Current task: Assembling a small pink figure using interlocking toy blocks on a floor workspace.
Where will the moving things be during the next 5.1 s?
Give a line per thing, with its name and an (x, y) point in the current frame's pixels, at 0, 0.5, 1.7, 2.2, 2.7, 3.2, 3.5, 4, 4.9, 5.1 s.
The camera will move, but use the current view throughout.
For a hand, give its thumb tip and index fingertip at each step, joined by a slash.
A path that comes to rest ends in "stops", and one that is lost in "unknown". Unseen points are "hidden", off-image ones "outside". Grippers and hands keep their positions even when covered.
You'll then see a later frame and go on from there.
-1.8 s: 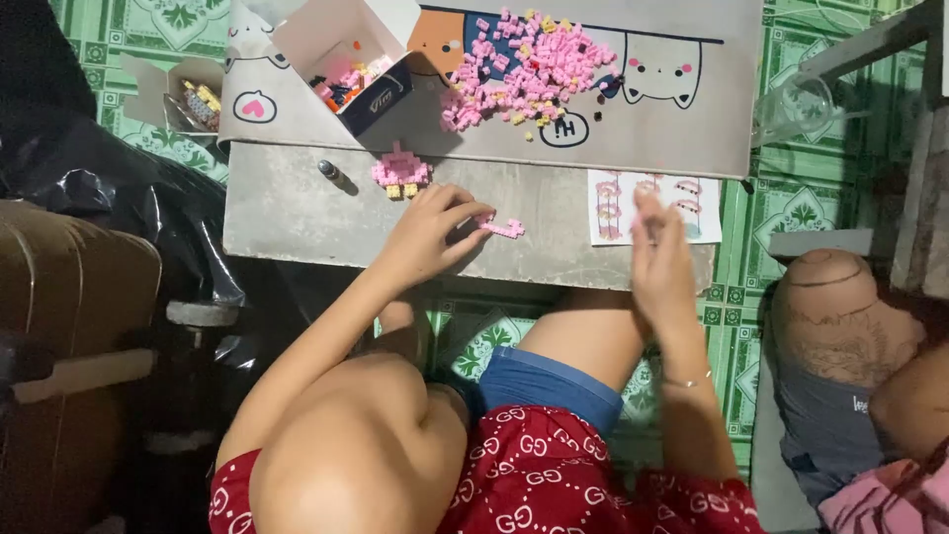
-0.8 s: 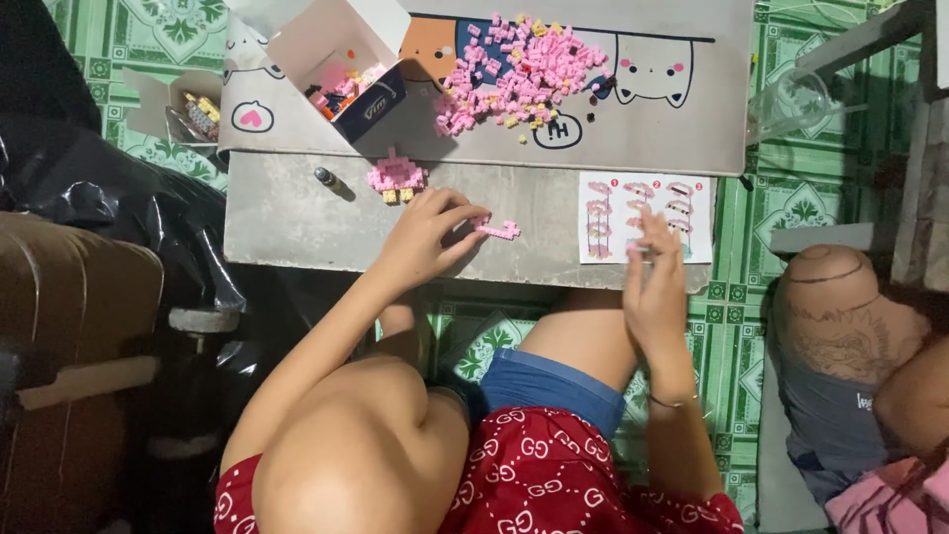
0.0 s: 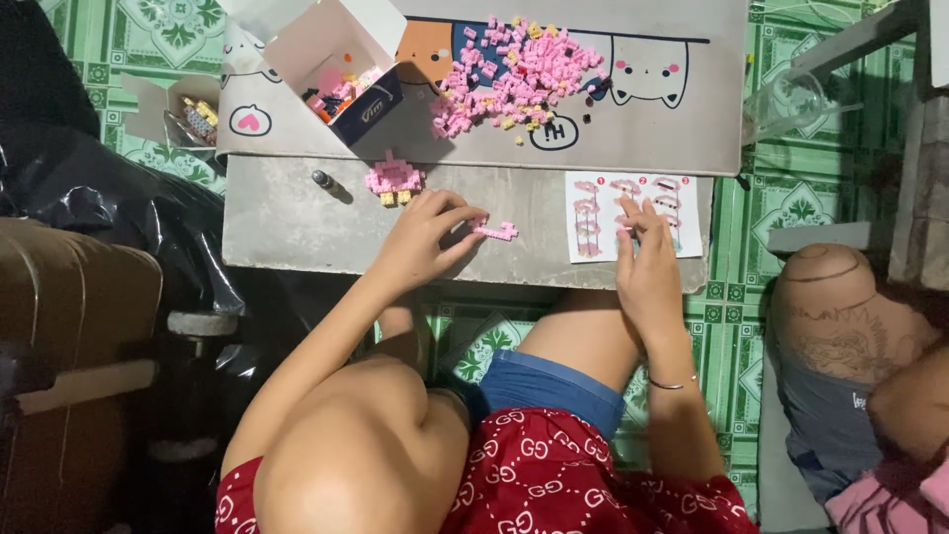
tiny pink brick: (621, 230) (626, 225) (623, 231) (615, 233) (528, 223) (517, 223) (512, 220) (513, 218) (491, 230) (491, 228)
right hand: (618, 233)/(624, 228) (625, 231)/(630, 226) (621, 235)/(627, 230) (612, 242)/(618, 237) (520, 234)/(522, 225) (514, 229)/(517, 223) (513, 226)/(513, 218) (512, 227)/(519, 215) (493, 236)/(495, 225) (493, 235)/(494, 224)

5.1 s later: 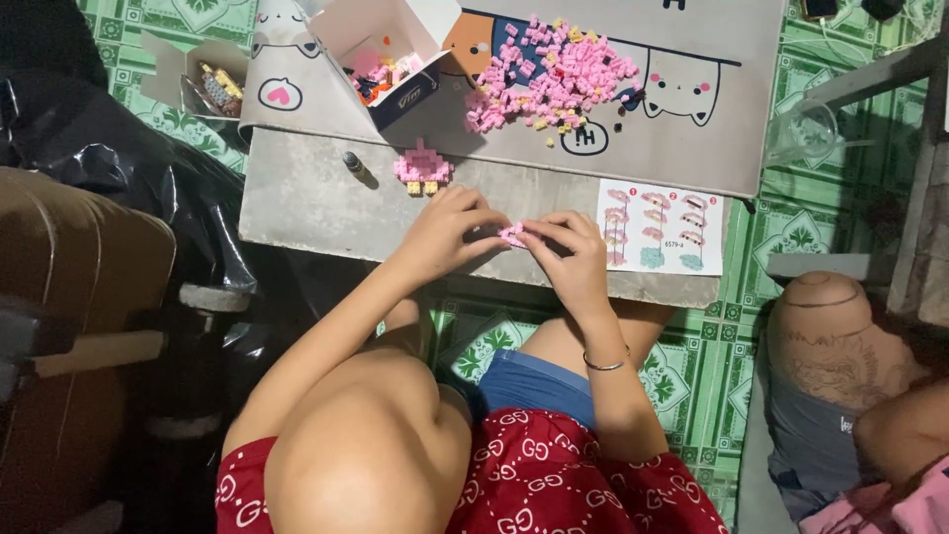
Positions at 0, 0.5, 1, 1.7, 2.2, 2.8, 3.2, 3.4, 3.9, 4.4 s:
flat pink block assembly: (512, 237) (512, 237) (512, 236) (509, 231) (510, 230) (509, 226) (509, 218) stops
small pink brick: hidden hidden hidden hidden hidden (557, 102) (530, 218) (523, 229) (516, 221) (514, 221)
left hand: (506, 243)/(505, 225) (509, 245)/(506, 226) (507, 245)/(504, 225) (497, 229)/(512, 204) (514, 252)/(516, 208) (510, 250)/(517, 205) (502, 245)/(511, 196) stops
right hand: (519, 234)/(522, 223) (519, 234)/(522, 225) (521, 231)/(521, 231) (592, 127)/(591, 107) (546, 107)/(553, 98) (554, 114)/(557, 95) (529, 225)/(529, 218) (527, 239)/(525, 227) (518, 225)/(517, 221) (517, 225)/(518, 221)

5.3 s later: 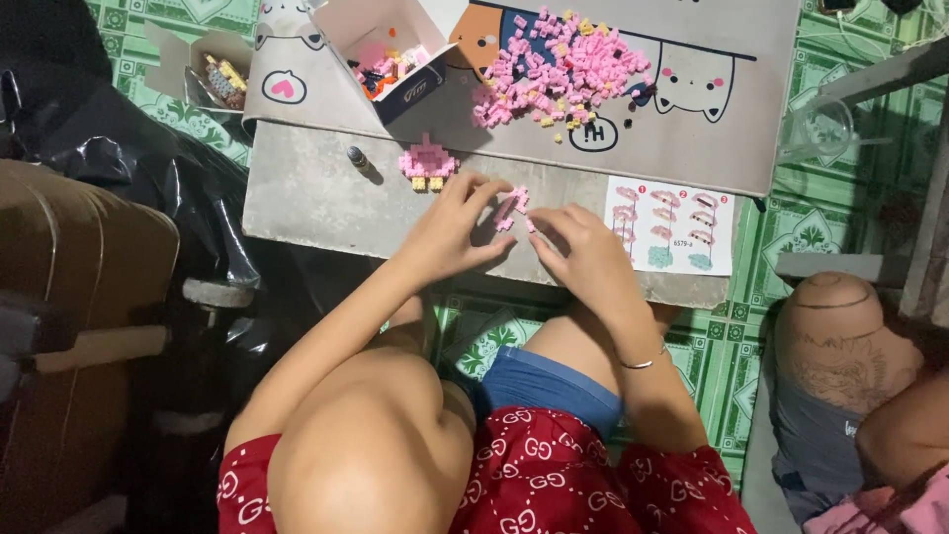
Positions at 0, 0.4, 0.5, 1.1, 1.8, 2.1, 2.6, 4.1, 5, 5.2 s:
flat pink block assembly: (512, 209) (514, 204) (513, 205) (511, 207) (515, 205) (519, 209) (514, 218) (521, 228) stops
tiny pink brick: hidden hidden hidden hidden hidden hidden hidden hidden (569, 105) (544, 187)
left hand: (508, 240)/(513, 185) (502, 224)/(507, 183) (503, 224)/(508, 182) (504, 223)/(508, 185) (503, 224)/(509, 194) (514, 242)/(515, 229) (505, 233)/(517, 193) (516, 240)/(509, 214) stops
right hand: (534, 239)/(529, 221) (524, 225)/(523, 213) (518, 222)/(515, 211) (515, 222)/(512, 211) (517, 224)/(512, 218) (535, 217)/(529, 206) (625, 155)/(621, 134) (617, 114)/(602, 104) (573, 105)/(572, 109) (542, 195)/(546, 193)

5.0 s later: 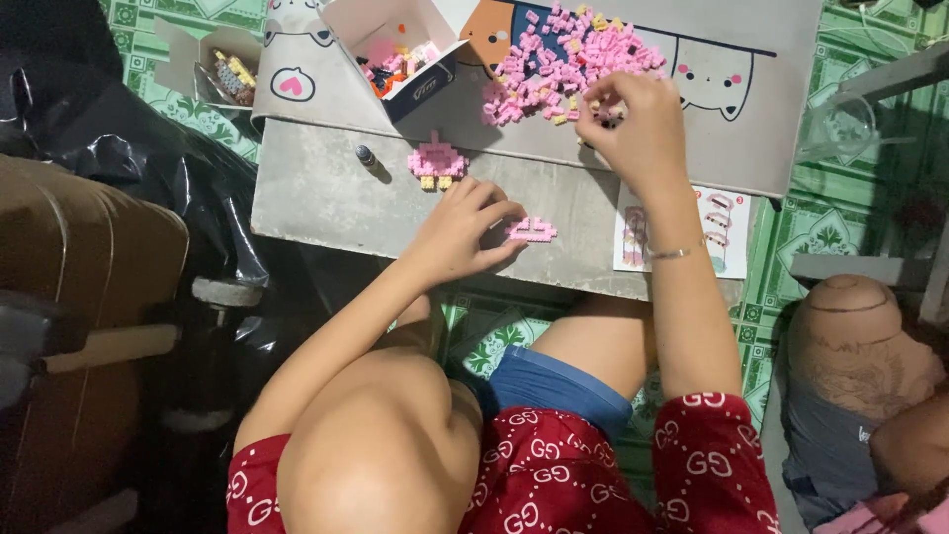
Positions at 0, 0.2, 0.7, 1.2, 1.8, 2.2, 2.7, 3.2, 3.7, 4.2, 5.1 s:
pink block figure with yellow feet: (436, 162) (436, 162) (436, 162) (436, 162) (436, 162) (436, 162) (436, 162) (436, 162) (440, 156) (514, 198) (512, 194)
flat pink block assembly: (531, 230) (531, 230) (530, 230) (527, 231) (526, 231) (526, 230) (523, 230) (533, 227) (533, 237) (550, 231) (530, 232)
tiny pink brick: (581, 104) (554, 188) (554, 198) (532, 221) (529, 219) (529, 220) hidden hidden hidden hidden hidden
left hand: (526, 241)/(521, 216) (522, 241)/(519, 214) (520, 243)/(520, 215) (519, 243)/(517, 214) (521, 244)/(519, 215) (523, 244)/(520, 215) (521, 243)/(520, 215) (522, 241)/(520, 212) (473, 190)/(471, 150) (526, 260)/(537, 205) (510, 230)/(518, 218)
right hand: (585, 104)/(584, 108) (552, 196)/(557, 195) (555, 207)/(555, 198) (532, 228)/(533, 218) (530, 226)/(533, 214) (530, 227)/(532, 215) (533, 225)/(535, 226) (541, 250)/(548, 204) (529, 247)/(536, 224) (549, 245)/(561, 226) (548, 244)/(553, 232)

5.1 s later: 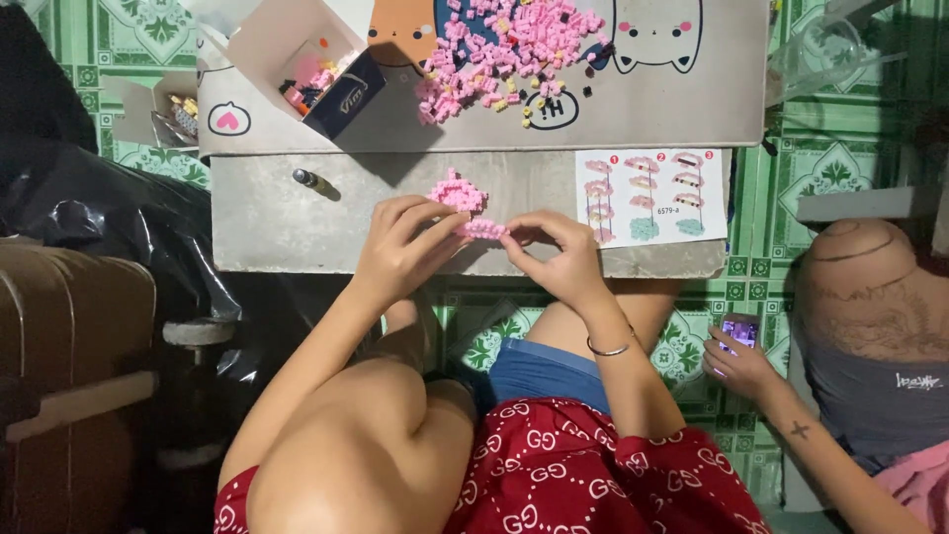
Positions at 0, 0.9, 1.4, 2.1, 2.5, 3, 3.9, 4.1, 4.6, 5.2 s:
pink block figure with yellow feet: (457, 194) (457, 197) (458, 202) (457, 209) (462, 205) (460, 212) (461, 226) stops
flat pink block assembly: (482, 230) (474, 239) (466, 224) (460, 212) (465, 210) (461, 215) (461, 224) (460, 224) hidden hidden
left hand: (463, 231)/(466, 218) (462, 228)/(445, 176) (460, 234)/(449, 180) (466, 235)/(451, 189) (465, 233)/(452, 193) (464, 248)/(452, 190) (460, 240)/(456, 210) (456, 240)/(455, 213) (460, 239)/(460, 214) (453, 231)/(451, 208)
right hand: (503, 239)/(504, 227) (497, 244)/(496, 241) (491, 236)/(489, 223) (479, 215)/(487, 206) (482, 216)/(484, 193) (475, 227)/(474, 194) (473, 238)/(468, 208) stops

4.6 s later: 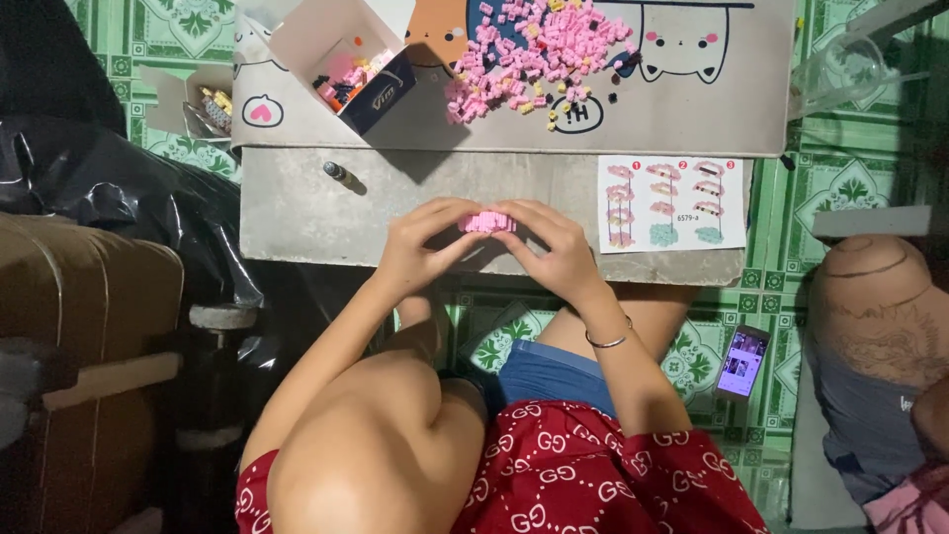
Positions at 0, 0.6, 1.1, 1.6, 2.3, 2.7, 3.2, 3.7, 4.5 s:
pink block figure with yellow feet: (486, 223) (483, 217) (479, 216) (476, 224) (489, 229) (485, 222) (487, 223) (483, 213) (456, 175)
left hand: (484, 234)/(486, 210) (477, 227)/(477, 204) (475, 224)/(473, 200) (468, 196)/(473, 188) (470, 233)/(488, 219) (467, 231)/(482, 210) (464, 228)/(473, 206) (464, 220)/(470, 198) (448, 201)/(445, 153)
right hand: (496, 233)/(493, 206) (494, 236)/(494, 202) (493, 238)/(493, 198) (493, 239)/(483, 220) (501, 236)/(493, 215) (507, 231)/(506, 207) (510, 234)/(506, 213) (498, 238)/(499, 198) (506, 217)/(498, 196)

